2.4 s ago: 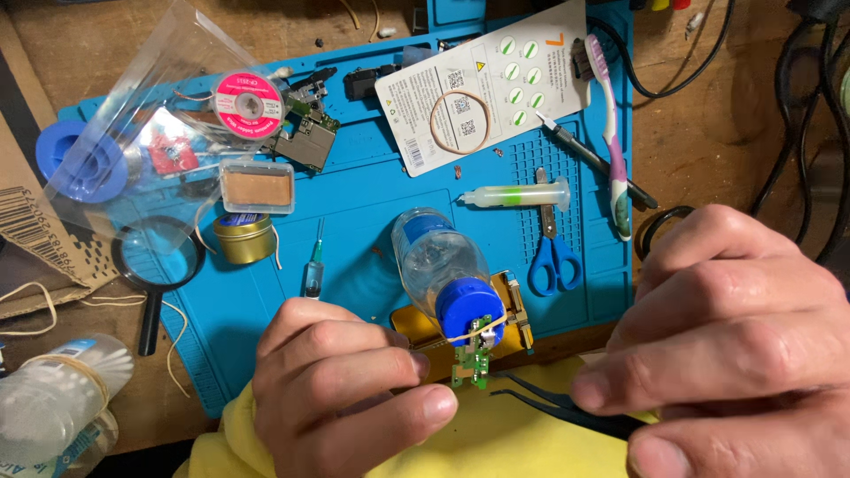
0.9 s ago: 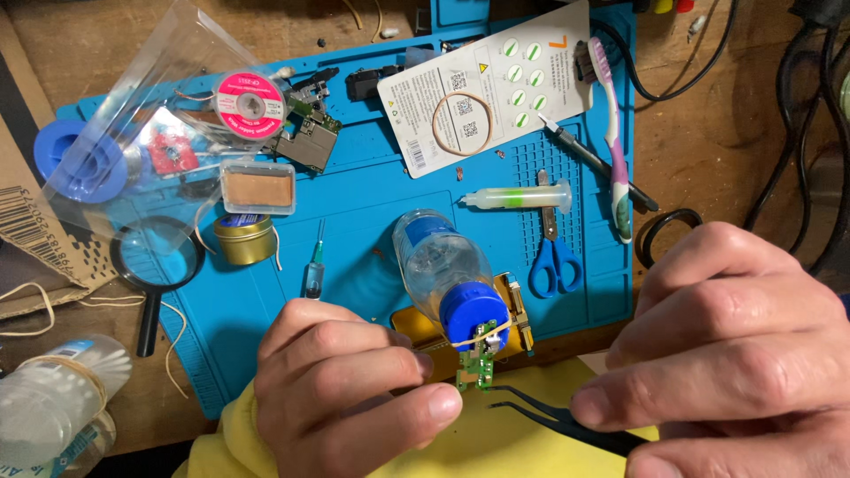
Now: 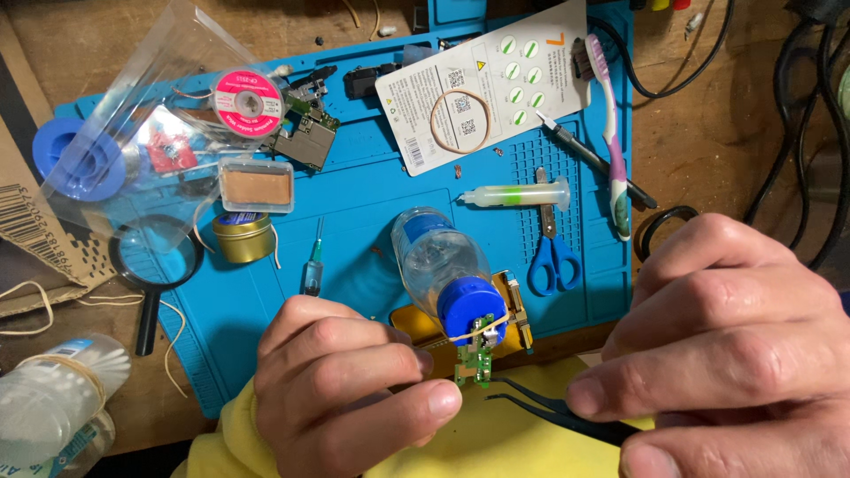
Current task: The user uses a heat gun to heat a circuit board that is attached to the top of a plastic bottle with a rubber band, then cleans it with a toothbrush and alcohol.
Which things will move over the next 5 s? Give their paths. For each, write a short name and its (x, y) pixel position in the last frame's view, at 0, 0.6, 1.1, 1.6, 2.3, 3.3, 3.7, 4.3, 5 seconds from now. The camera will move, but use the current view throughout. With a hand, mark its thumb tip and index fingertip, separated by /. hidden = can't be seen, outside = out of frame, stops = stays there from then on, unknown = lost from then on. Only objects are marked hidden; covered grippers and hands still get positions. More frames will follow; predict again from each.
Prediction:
black curved tweezers: (568, 417) (568, 415) (605, 422) (672, 317) (522, 225) (503, 248) stops
left hand: (422, 397)/(443, 384) (423, 397)/(442, 386) (422, 398)/(440, 387) outside/(437, 429) outside (479, 448)/(491, 467) outside (498, 446)/(507, 412) (464, 405)/(490, 378)
right hand: (631, 458)/(630, 453) (624, 457)/(630, 453) (699, 471)/(683, 460) (741, 427)/(680, 360) (587, 335)/(596, 315) outside outside (825, 211)/outside outside/(761, 440)

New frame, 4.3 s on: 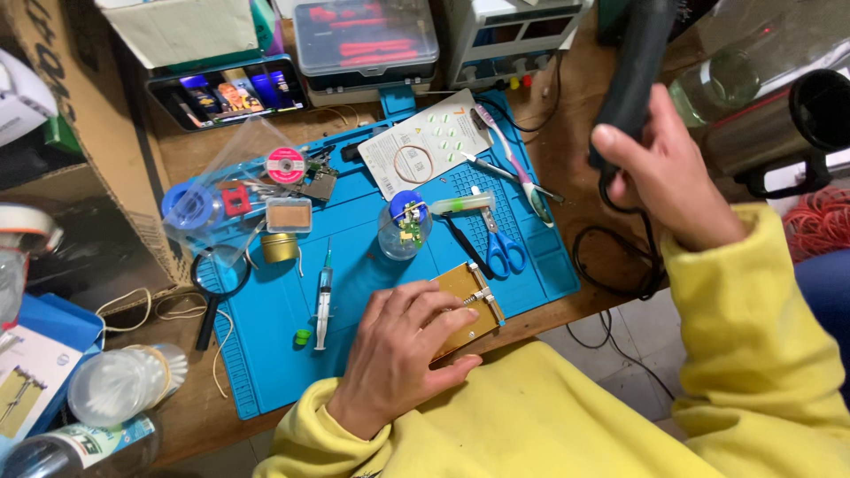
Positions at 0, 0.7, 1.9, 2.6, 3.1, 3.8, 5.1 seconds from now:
black heat gun: (635, 73) (703, 239) (591, 243) (567, 270) (568, 279) (566, 249) (628, 323)
gold metal circuit board holder: (454, 308) (444, 306) (399, 316) (250, 341) (242, 335) (251, 326) (243, 342)
left hand: (477, 360)/(471, 313) (452, 346)/(457, 296) (396, 352)/(411, 339) (271, 362)/(278, 354) (247, 360)/(272, 356) (272, 339)/(268, 344) (401, 284)/(339, 226)
right hand: (595, 132)/(619, 121) (603, 306)/(607, 252) (554, 317)/(550, 266) (576, 318)/(546, 280) (527, 349)/(513, 304) (511, 323)/(503, 292) (548, 367)/(544, 314)

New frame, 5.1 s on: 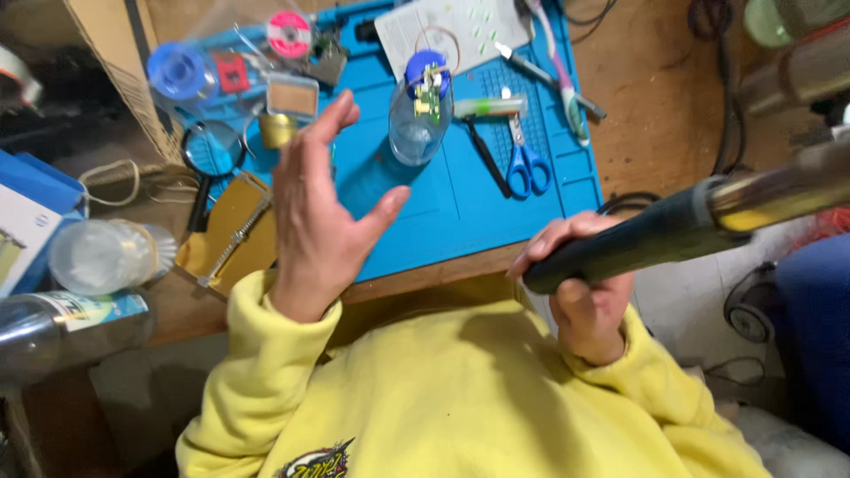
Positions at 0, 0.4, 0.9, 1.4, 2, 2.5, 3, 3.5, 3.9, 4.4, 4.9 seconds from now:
black heat gun: (691, 223) (577, 318) (543, 296) (530, 307) (482, 300) (476, 296) (472, 294) (475, 307) (487, 300) (478, 305) (475, 304)
blue-capped plastic bottle with circuit board attached: (420, 112) (420, 112) (417, 119) (413, 122) (458, 204) (466, 219) (464, 229) (465, 234) (464, 221) (463, 225) (463, 229)
left hand: (410, 185)/(343, 100) (423, 178)/(388, 101) (438, 162)/(409, 108) (439, 165)/(415, 137) (467, 240)/(442, 185) (472, 255)/(451, 195) (466, 258)/(451, 199) (469, 260)/(452, 200) (468, 252)/(445, 190) (469, 245)/(448, 181) (471, 250)/(451, 190)
right hand: (567, 285)/(570, 230) (506, 344)/(514, 309) (507, 330)/(499, 302) (506, 336)/(504, 308) (468, 326)/(470, 298) (460, 322)/(467, 291) (452, 320)/(459, 283) (454, 325)/(458, 291) (459, 330)/(454, 296) (459, 332)/(452, 301) (463, 334)/(459, 300)

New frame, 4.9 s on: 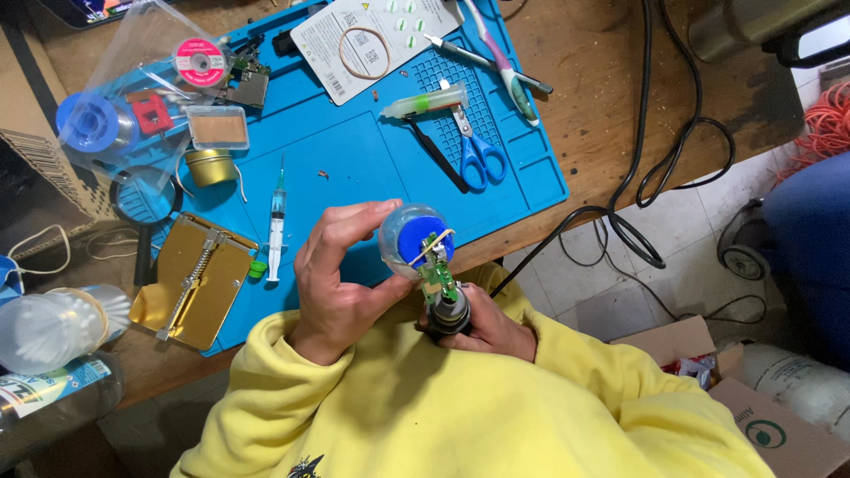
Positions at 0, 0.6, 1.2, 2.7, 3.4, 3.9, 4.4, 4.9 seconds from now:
black heat gun: (448, 311) (446, 313) (447, 312) (515, 304) (545, 246) (548, 229) (543, 222) (555, 220)
blue-capped plastic bottle with circuit board attached: (416, 240) (414, 245) (416, 250) (396, 261) (418, 306) (454, 274) (458, 268) (465, 269)
left hand: (426, 263)/(389, 205) (425, 268)/(387, 213) (427, 270)/(391, 213) (404, 287)/(375, 229) (425, 342)/(390, 277) (360, 305)/(356, 256) (352, 286)/(350, 282) (364, 305)/(351, 275)
right hand: (439, 345)/(431, 309) (435, 346)/(430, 312) (431, 345)/(430, 310) (473, 336)/(464, 299) (438, 317)/(467, 287) (429, 314)/(448, 256) (432, 303)/(436, 263) (431, 304)/(444, 259)

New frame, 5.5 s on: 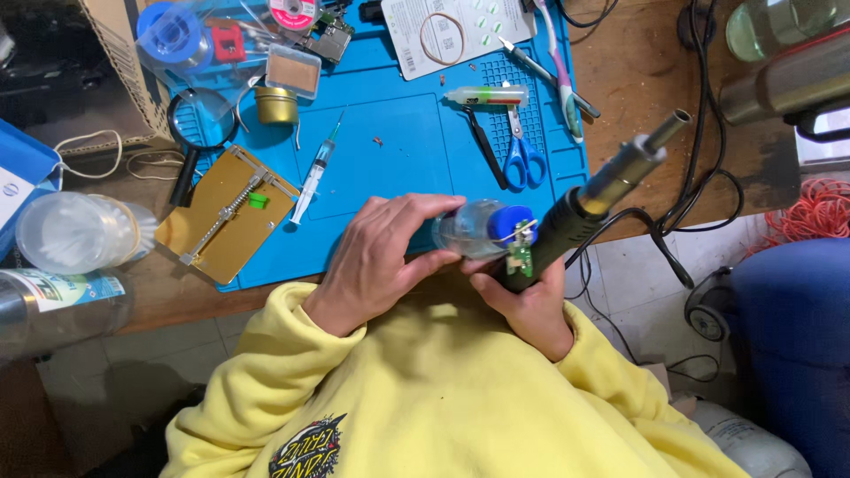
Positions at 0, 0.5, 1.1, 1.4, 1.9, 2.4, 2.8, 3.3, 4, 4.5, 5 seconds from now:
black curved tweezers: (486, 149) (486, 149) (486, 149) (486, 149) (486, 149) (486, 149) (486, 149) (495, 141) (503, 142) (589, 162) (646, 186)
black heat gun: (591, 202) (544, 299) (477, 293) (478, 289) (486, 270) stops
blue-capped plastic bottle with circuit board attached: (481, 230) (465, 208) (474, 201) stops
left hand: (459, 258)/(460, 201) (450, 245)/(446, 182) (480, 310)/(473, 268) (503, 315)/(493, 262) (494, 301)/(483, 257) (489, 299)/(460, 271) (491, 300)/(463, 271) (492, 298)/(471, 261) (493, 301)/(483, 254) (495, 300)/(480, 254) (492, 296)/(469, 252)
right hand: (471, 272)/(501, 243) (509, 336)/(498, 292) (459, 316)/(450, 281) (471, 311)/(453, 292) (605, 249)/(575, 267) (529, 158)/(538, 143) (506, 153)/(522, 142) (508, 150)/(527, 146) (514, 149)/(528, 142) (564, 160)/(573, 148) (667, 160)/(650, 144)

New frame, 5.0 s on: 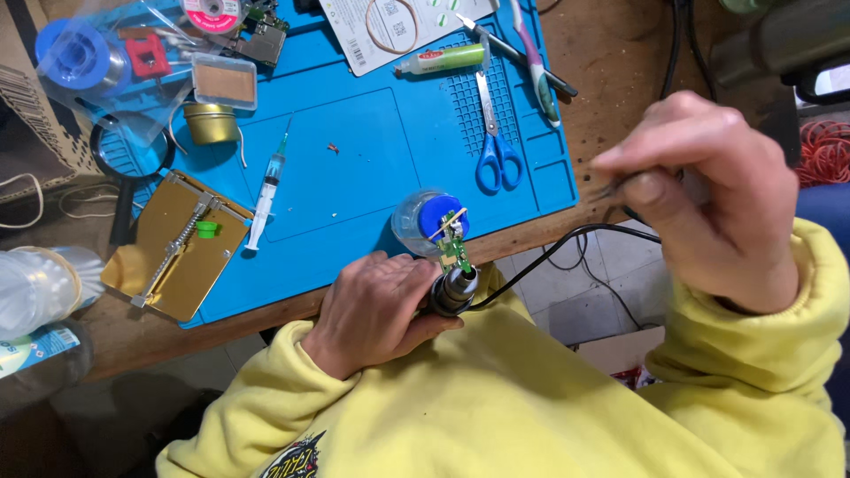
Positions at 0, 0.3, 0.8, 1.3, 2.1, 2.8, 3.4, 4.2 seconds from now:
black curved tweezers: (622, 190) (571, 216) (552, 208) (537, 208) stops
right hand: (636, 179)/(617, 156) (568, 220)/(556, 191) (571, 218)/(563, 206) (543, 222)/(538, 200) (546, 226)/(537, 201) (553, 229)/(538, 205) (554, 232)/(536, 205) (545, 233)/(538, 208)

